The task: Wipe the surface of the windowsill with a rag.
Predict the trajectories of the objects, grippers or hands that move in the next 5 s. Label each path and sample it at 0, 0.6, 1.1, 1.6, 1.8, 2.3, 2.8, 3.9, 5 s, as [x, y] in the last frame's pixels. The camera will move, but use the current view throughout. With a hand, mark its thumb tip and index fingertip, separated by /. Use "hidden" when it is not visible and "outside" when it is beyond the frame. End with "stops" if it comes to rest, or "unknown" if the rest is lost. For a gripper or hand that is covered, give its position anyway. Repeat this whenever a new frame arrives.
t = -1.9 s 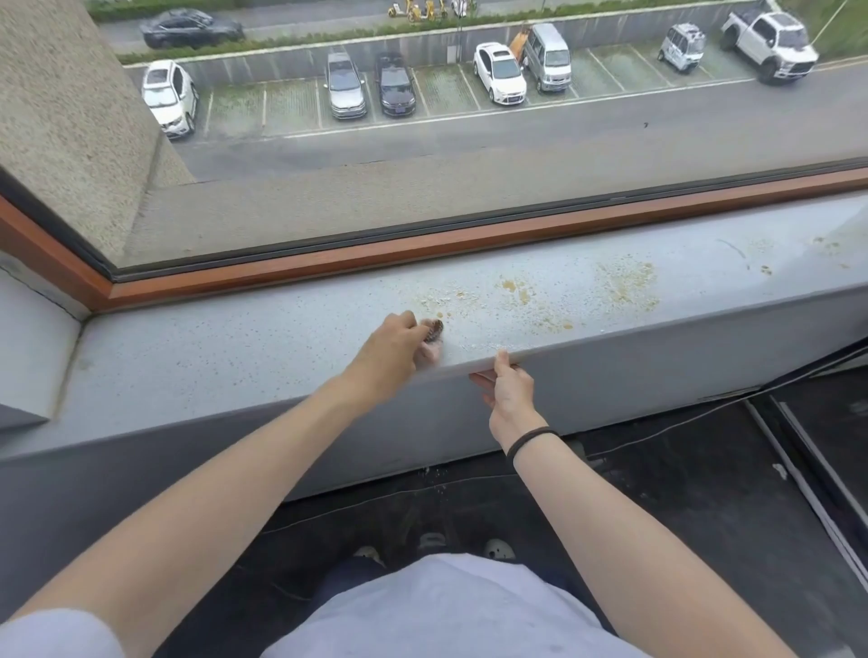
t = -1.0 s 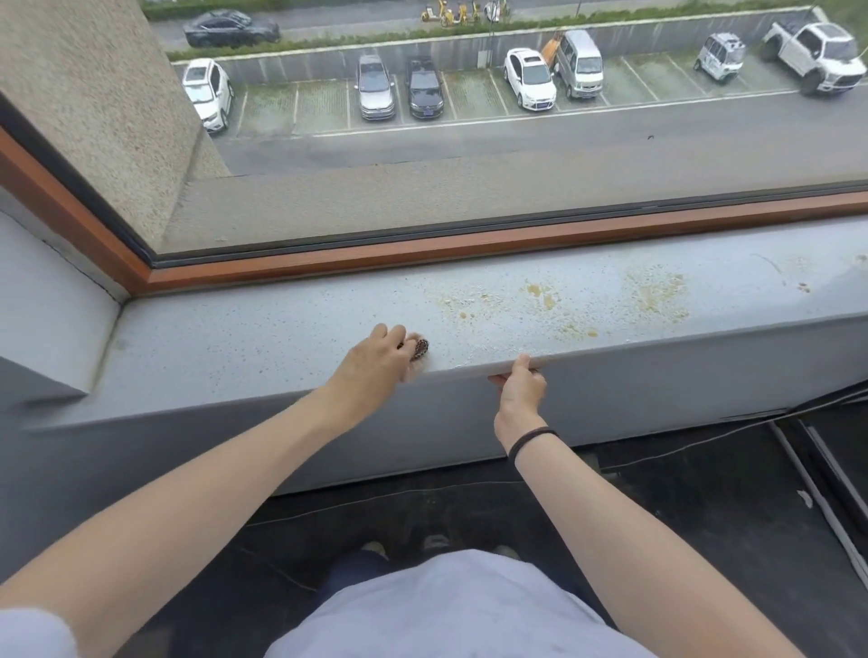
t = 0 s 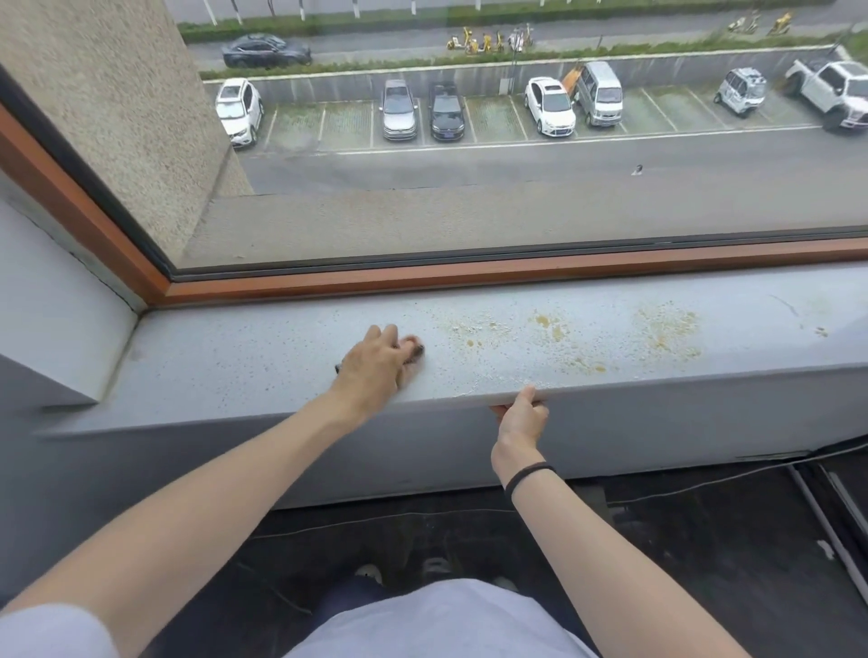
folded pink and dark patterned rag: [406, 355] [396, 384] [407, 358] [398, 331] [399, 307] [449, 308] [492, 375] [490, 463] [444, 302]
left hand: [403, 363]/[400, 356] [387, 381]/[402, 379] [411, 353]/[410, 352] [383, 326]/[394, 317] [388, 307]/[398, 306] [431, 306]/[452, 295] [471, 367]/[497, 357] [499, 440]/[493, 433] [454, 301]/[441, 317]
right hand: [529, 388]/[518, 398] [531, 388]/[518, 400] [531, 388]/[520, 399] [529, 391]/[516, 403] [529, 390]/[516, 402] [526, 389]/[515, 400] [563, 414]/[551, 417] [542, 452]/[536, 434] [542, 393]/[536, 395]

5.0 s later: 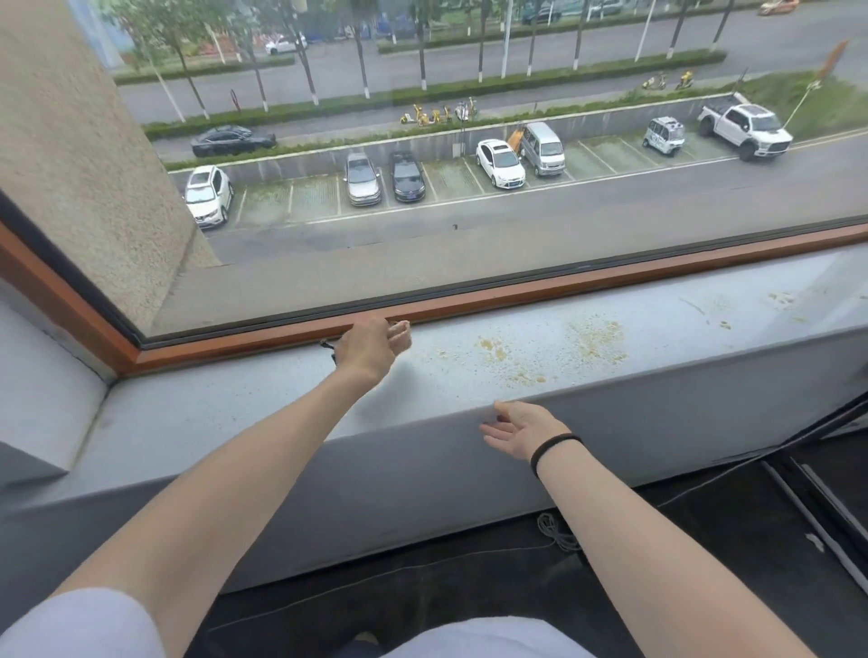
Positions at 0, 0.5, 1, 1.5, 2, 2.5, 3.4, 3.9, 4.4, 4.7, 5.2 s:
folded pink and dark patterned rag: [391, 335] [404, 341] [444, 340] [486, 422] [491, 431] [470, 318] [502, 344] [536, 440] [551, 415] [535, 354] [538, 305]
left hand: [400, 334]/[389, 348] [388, 346]/[406, 327] [431, 340]/[446, 334] [472, 431]/[495, 419] [453, 450]/[483, 434] [459, 322]/[466, 314] [488, 342]/[511, 332] [533, 443]/[544, 436] [523, 423]/[551, 403] [525, 355]/[529, 342] [532, 303]/[531, 298]
right hand: [491, 408]/[487, 411] [486, 407]/[487, 413] [487, 408]/[489, 412] [529, 449]/[518, 442] [536, 447]/[525, 441] [560, 397]/[552, 401] [546, 393]/[544, 400] [563, 400]/[560, 405] [585, 411]/[581, 417] [598, 387]/[592, 401] [587, 379]/[584, 387]

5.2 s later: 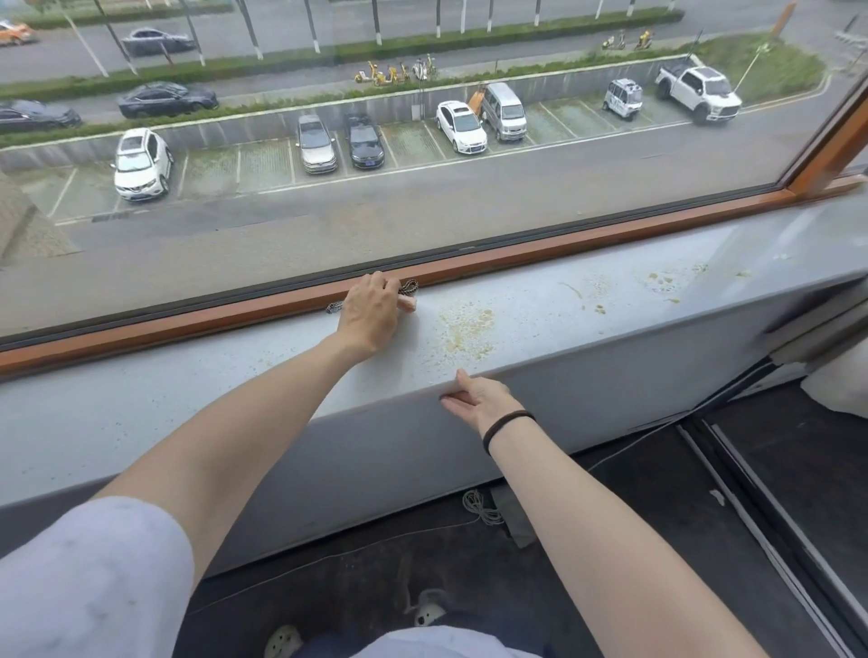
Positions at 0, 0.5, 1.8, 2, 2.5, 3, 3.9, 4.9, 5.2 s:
folded pink and dark patterned rag: [399, 296] [391, 304] [437, 328] [439, 295] [440, 290] [480, 355] [488, 354] [502, 305] [519, 338]
left hand: [390, 295]/[393, 288] [390, 308]/[386, 291] [416, 327]/[430, 316] [427, 294]/[433, 284] [429, 288]/[434, 284] [464, 356]/[479, 338] [482, 352]/[486, 346] [484, 301]/[504, 293] [507, 341]/[519, 333]
right hand: [449, 376]/[452, 383] [450, 377]/[451, 382] [517, 355]/[518, 362] [515, 355]/[517, 363] [515, 356]/[516, 367] [515, 354]/[517, 362] [516, 353]/[516, 364] [519, 353]/[521, 366] [528, 350]/[528, 366]

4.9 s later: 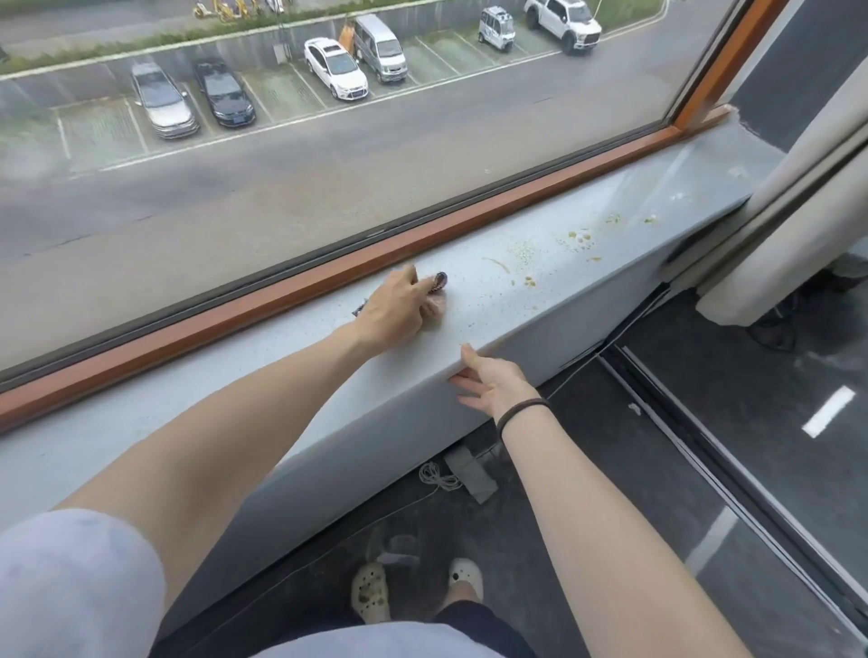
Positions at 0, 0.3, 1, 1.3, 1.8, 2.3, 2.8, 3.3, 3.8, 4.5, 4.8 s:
folded pink and dark patterned rag: [427, 298] [453, 334] [451, 323] [448, 265] [458, 261] [510, 327] [506, 294] [495, 219] [500, 243] [553, 318] [548, 264]
left hand: [407, 299]/[426, 284] [441, 340]/[452, 327] [438, 324]/[450, 317] [434, 268]/[444, 256] [443, 262]/[455, 244] [494, 329]/[500, 312] [497, 294]/[505, 295] [485, 220]/[489, 210] [487, 246]/[494, 231] [534, 313]/[557, 314] [538, 265]/[555, 270]
right hand: [456, 350]/[458, 360] [464, 346]/[467, 362] [525, 317]/[520, 336] [524, 320]/[520, 330] [522, 319]/[519, 334] [525, 317]/[516, 333] [571, 296]/[560, 320] [563, 295]/[563, 301] [559, 296]/[559, 302] [567, 294]/[556, 304] [570, 293]/[564, 303]

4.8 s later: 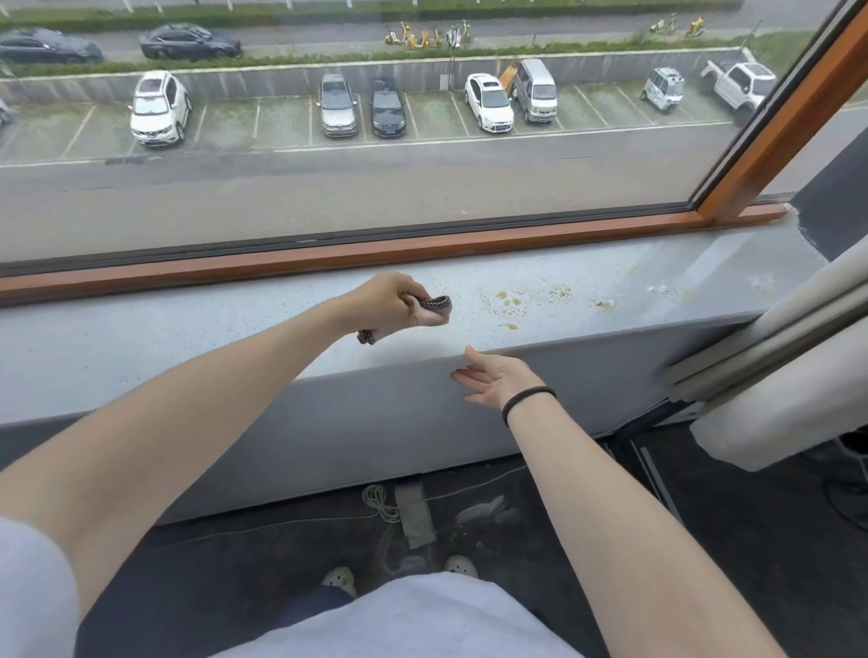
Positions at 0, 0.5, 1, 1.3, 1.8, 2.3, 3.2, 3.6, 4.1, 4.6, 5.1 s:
folded pink and dark patterned rag: [422, 312] [455, 257] [468, 295] [483, 338] [486, 282] [500, 256] [521, 358] [547, 286] [553, 245] [565, 282] [581, 332]
left hand: [411, 310]/[425, 320] [447, 260]/[452, 253] [449, 291]/[471, 281] [462, 334]/[486, 322] [471, 285]/[481, 295] [497, 253]/[496, 241] [507, 348]/[530, 358] [536, 280]/[546, 289] [548, 242]/[549, 237] [546, 276]/[565, 268] [562, 323]/[585, 319]
right hand: [460, 351]/[461, 360] [544, 336]/[538, 350] [538, 338]/[537, 346] [539, 338]/[537, 345] [538, 336]/[532, 346] [536, 341]/[541, 352] [573, 332]/[568, 354] [596, 332]/[593, 341] [594, 332]/[591, 341] [594, 332]/[592, 342] [607, 326]/[597, 346]

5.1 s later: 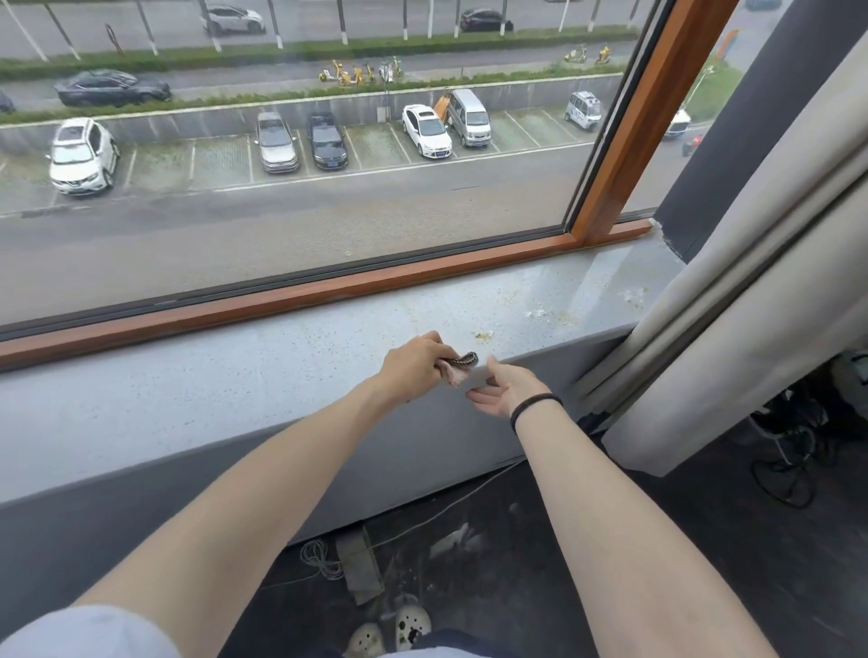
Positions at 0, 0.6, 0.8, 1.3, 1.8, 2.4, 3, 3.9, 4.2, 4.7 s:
folded pink and dark patterned rag: [456, 368] [451, 311] [456, 277] [468, 276] [490, 327] [501, 358] [515, 281] [532, 282] [548, 316] [560, 303]
left hand: [434, 361]/[460, 353] [436, 315]/[451, 321] [439, 278]/[462, 285] [459, 276]/[465, 266] [471, 322]/[490, 318] [484, 358]/[501, 362] [491, 288]/[517, 292] [519, 281]/[531, 278] [542, 318]/[548, 314] [567, 306]/[550, 312]
right hand: [483, 358]/[481, 377] [527, 346]/[524, 367] [513, 351]/[509, 362] [507, 355]/[505, 362] [509, 353]/[505, 362] [529, 352]/[526, 367] [562, 338]/[558, 357] [564, 335]/[556, 347] [566, 332]/[556, 347] [605, 325]/[596, 341]

